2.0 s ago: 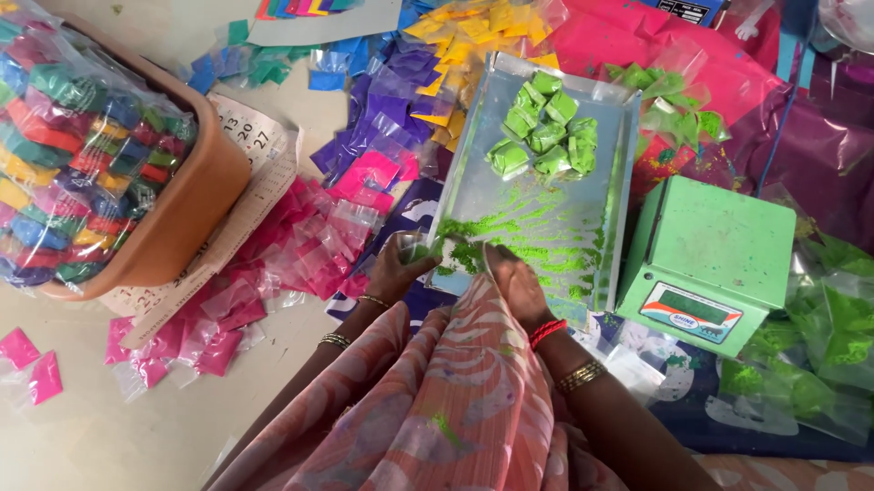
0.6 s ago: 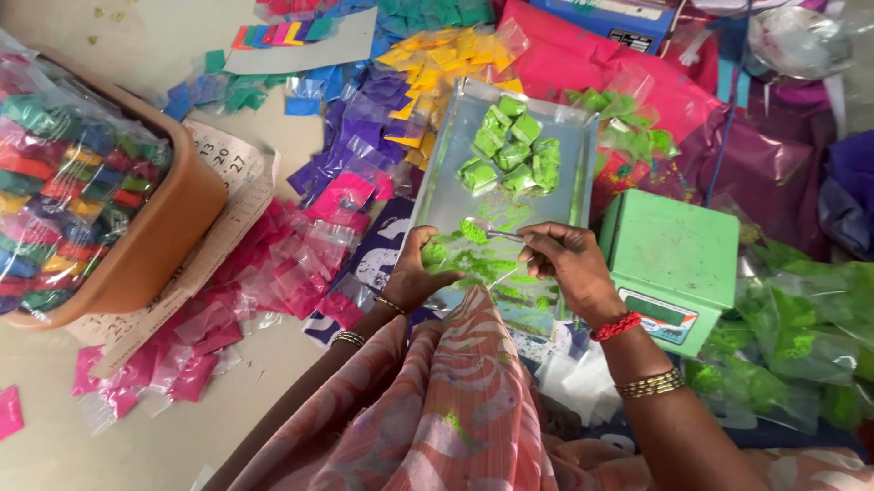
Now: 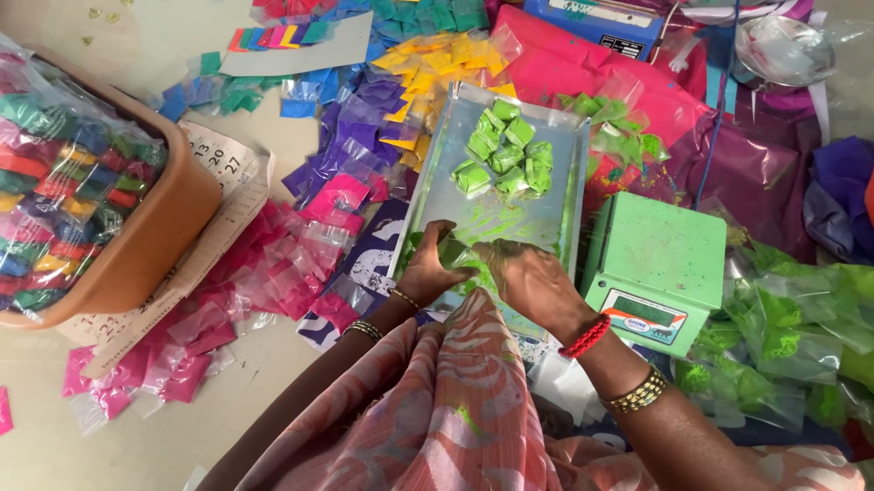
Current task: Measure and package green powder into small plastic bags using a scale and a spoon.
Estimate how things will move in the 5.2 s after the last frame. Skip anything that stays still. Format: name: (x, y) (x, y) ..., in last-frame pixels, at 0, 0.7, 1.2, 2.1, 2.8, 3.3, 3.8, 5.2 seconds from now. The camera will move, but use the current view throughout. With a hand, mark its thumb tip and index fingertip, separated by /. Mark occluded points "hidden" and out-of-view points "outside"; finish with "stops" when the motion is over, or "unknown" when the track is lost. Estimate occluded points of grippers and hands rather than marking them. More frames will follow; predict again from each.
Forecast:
metal spoon: (475, 250) (435, 250) (466, 241) (510, 235) (530, 286) (526, 297) (526, 297) (469, 270)
small clear bag with green powder: (452, 251) (377, 247) (408, 249) (450, 247) (421, 247) (519, 253) (507, 245) (371, 271)
left hand: (478, 273)/(451, 225) (400, 254)/(369, 228) (429, 263)/(403, 229) (472, 265)/(450, 222) (464, 273)/(446, 235) (495, 249)/(505, 247) (484, 245)/(493, 239) (355, 254)/(368, 260)
right hand: (505, 270)/(476, 242) (458, 271)/(451, 251) (499, 246)/(489, 240) (518, 237)/(516, 216) (540, 250)/(538, 243) (558, 260)/(551, 249) (537, 255)/(533, 244) (482, 276)/(479, 275)

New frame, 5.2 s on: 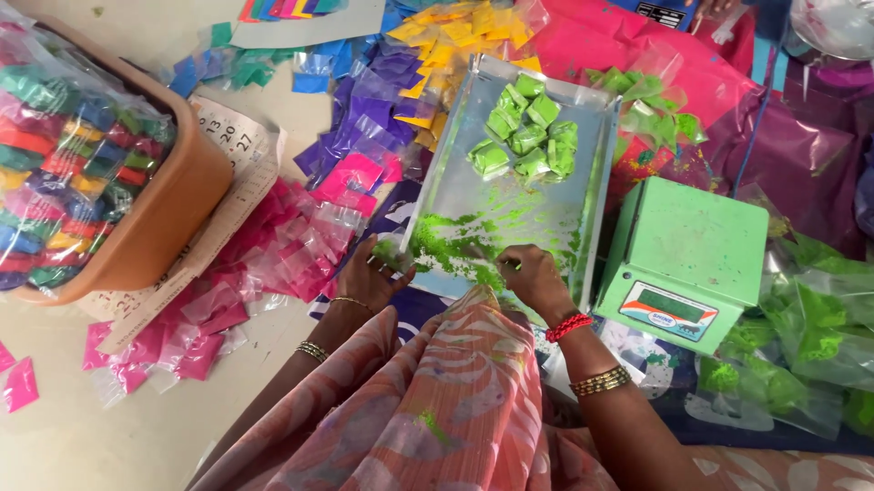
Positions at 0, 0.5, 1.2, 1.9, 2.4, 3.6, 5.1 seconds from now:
metal spoon: (489, 256) (484, 220) (439, 248) (497, 213) (506, 214) hidden (546, 251)
small clear bag with green powder: (388, 255) (387, 252) (388, 250) (449, 224) (453, 221) (478, 233) hidden
left hand: (372, 237)/(385, 243) (374, 238)/(387, 243) (377, 236)/(389, 239) (439, 207)/(453, 206) (442, 203)/(457, 205) (462, 212)/(474, 221) (524, 431)/(533, 423)
right hand: (502, 263)/(499, 262) (493, 227)/(487, 228) (448, 252)/(444, 239) (514, 229)/(505, 220) (519, 228)/(511, 218) (498, 235)/(499, 227) (547, 280)/(553, 276)

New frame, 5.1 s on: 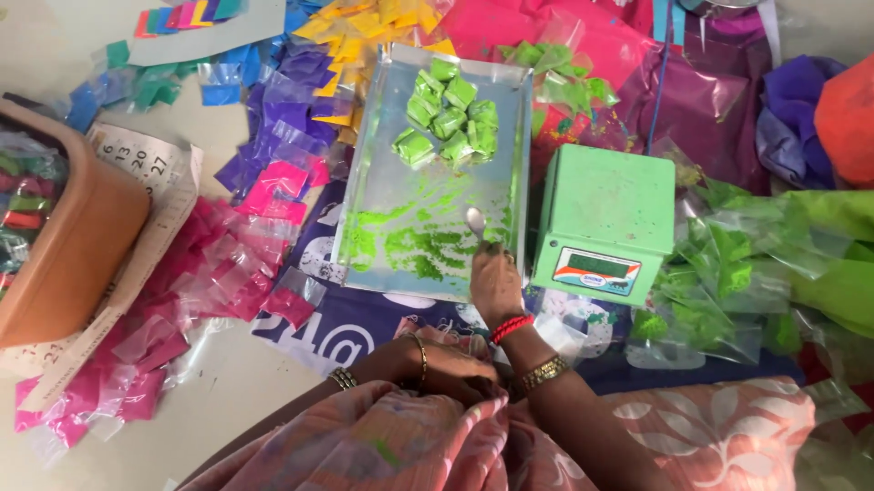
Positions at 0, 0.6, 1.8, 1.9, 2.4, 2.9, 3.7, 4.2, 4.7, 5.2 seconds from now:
metal spoon: (479, 232) (491, 225) (430, 225) (429, 231) (510, 208) (503, 255) (480, 265) (509, 279) (485, 291) (506, 261)
left hand: (472, 409)/(483, 399) (441, 411)/(461, 397) (470, 410)/(489, 393) (470, 412)/(492, 397) (476, 413)/(490, 397) (470, 410)/(486, 400) (469, 420)/(476, 407) (465, 421)/(467, 411) (465, 412)/(462, 405) (458, 335)/(458, 331)
right hand: (483, 260)/(490, 255) (502, 248)/(499, 233) (445, 242)/(453, 235) (444, 252)/(447, 232) (501, 234)/(504, 227) (485, 281)/(502, 270) (486, 293)/(491, 257) (498, 306)/(512, 275) (487, 320)/(507, 284) (499, 296)/(512, 252)

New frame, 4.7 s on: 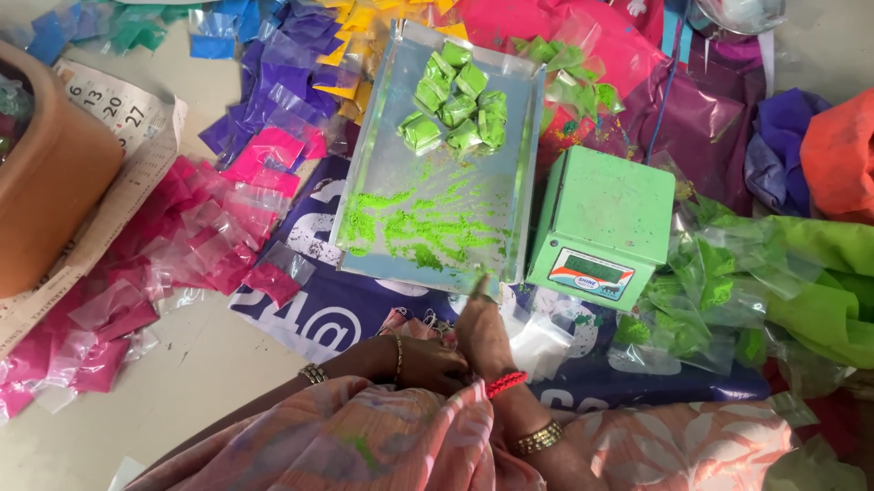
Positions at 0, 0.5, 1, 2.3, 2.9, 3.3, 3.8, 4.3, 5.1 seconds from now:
metal spoon: (481, 282) (508, 254) (479, 283) (505, 265) (570, 217) (539, 212) (564, 186) (505, 190) (433, 212)
left hand: (453, 400)/(450, 393) (453, 324)/(452, 320) (419, 275)/(425, 266) (414, 271)/(417, 259) (405, 256)/(403, 243) (395, 254)/(389, 242) (410, 258)/(397, 253) (371, 252)/(366, 235) (356, 250)/(355, 251)
right hand: (482, 311)/(503, 277) (499, 288)/(515, 246) (483, 321)/(485, 283) (511, 294)/(497, 266) (559, 269)/(557, 235) (529, 266)/(520, 241) (561, 233)/(552, 207) (493, 208)/(508, 183) (441, 240)/(439, 217)

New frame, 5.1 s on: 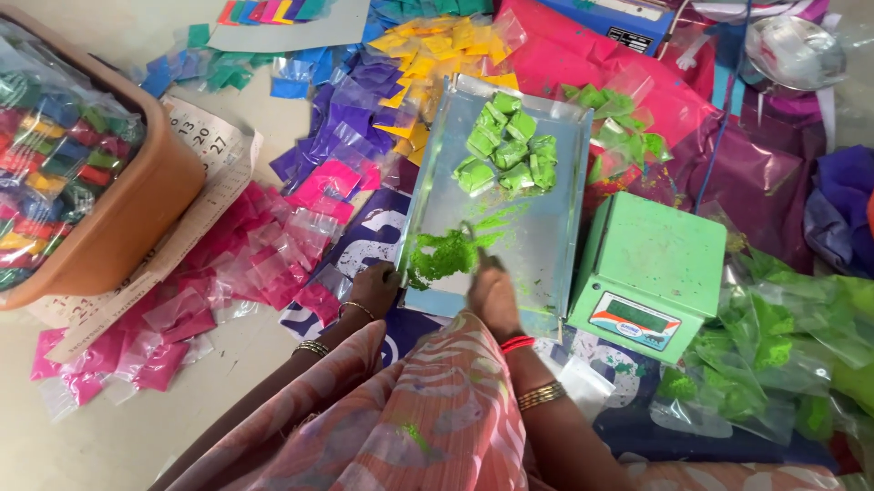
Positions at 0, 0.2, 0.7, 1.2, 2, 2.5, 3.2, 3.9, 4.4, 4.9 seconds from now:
metal spoon: (474, 241) (520, 230) (432, 291) (434, 278) (476, 255) (491, 261) (470, 244) (517, 256) (532, 282) (532, 282)
left hand: (397, 273)/(396, 274) (395, 275)/(392, 273) (393, 272)/(393, 273) (393, 272)/(391, 272) (392, 274)/(389, 269) (393, 277)/(390, 274) (392, 281)/(388, 275) (391, 279)/(387, 274) (395, 251)/(382, 233) (544, 350)/(543, 337)
right hand: (480, 269)/(479, 247) (512, 251)/(511, 261) (451, 320)/(445, 291) (442, 303)/(441, 274) (485, 290)/(496, 283) (489, 279)/(489, 255) (481, 268)/(481, 239) (503, 286)/(520, 258) (529, 325)/(531, 311) (570, 368)/(576, 352)

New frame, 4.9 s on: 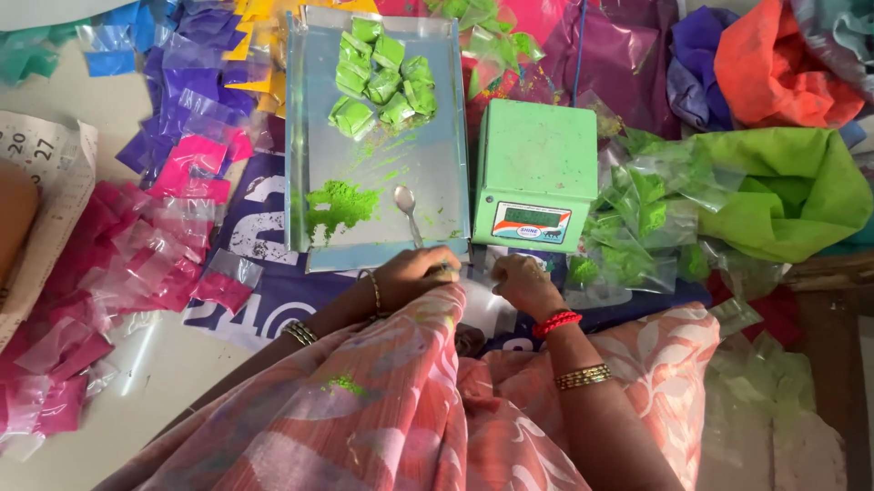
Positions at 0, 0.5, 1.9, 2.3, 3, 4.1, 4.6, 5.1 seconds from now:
small empty clear plastic bag: (486, 293) (473, 270) (457, 247) (477, 254) (484, 245) (461, 270) (456, 279) (420, 265)
left hand: (455, 280)/(454, 268) (454, 250)/(449, 231) (457, 239)/(437, 209) (480, 278)/(474, 233) (475, 268)/(465, 252) (467, 292)/(452, 246) (464, 302)/(450, 254) (440, 279)/(434, 248)
right hand: (494, 290)/(497, 274) (495, 264)/(493, 249) (488, 259)/(490, 245) (481, 257)/(499, 245) (485, 257)/(497, 233) (485, 256)/(489, 240) (439, 311)/(450, 288) (421, 280)/(413, 259)

